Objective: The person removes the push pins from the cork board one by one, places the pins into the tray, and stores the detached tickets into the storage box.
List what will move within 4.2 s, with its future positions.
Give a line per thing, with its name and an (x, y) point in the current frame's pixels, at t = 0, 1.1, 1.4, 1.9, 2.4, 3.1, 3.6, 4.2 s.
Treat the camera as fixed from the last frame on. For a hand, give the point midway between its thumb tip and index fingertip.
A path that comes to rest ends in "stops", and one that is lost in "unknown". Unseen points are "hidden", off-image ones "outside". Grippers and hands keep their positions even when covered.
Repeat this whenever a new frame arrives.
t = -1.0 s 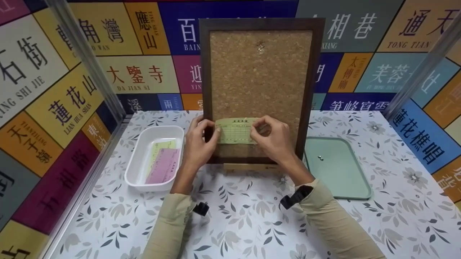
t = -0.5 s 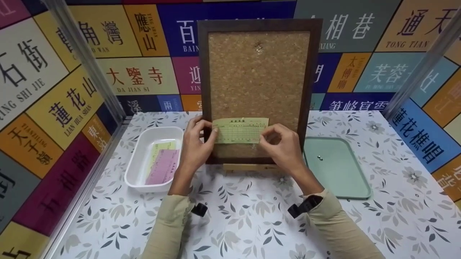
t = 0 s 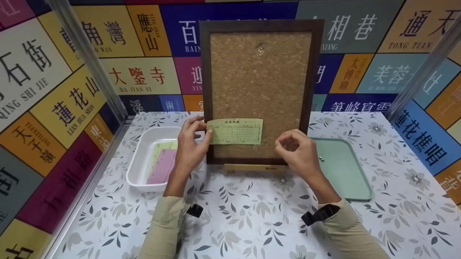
light green paper ticket: (234, 132) (206, 129) (190, 132) (182, 133) (169, 141) (156, 158) (165, 160) (165, 160)
small metal push pin: (277, 142) (320, 146) (325, 145) (326, 144) (326, 145) (326, 148) (329, 150) (332, 153)
left hand: (216, 127) (186, 126) (171, 125) (161, 124) (152, 122) (155, 130) (163, 135) (173, 144)
right hand: (283, 140) (326, 142) (329, 140) (330, 140) (331, 140) (331, 144) (334, 147) (336, 149)

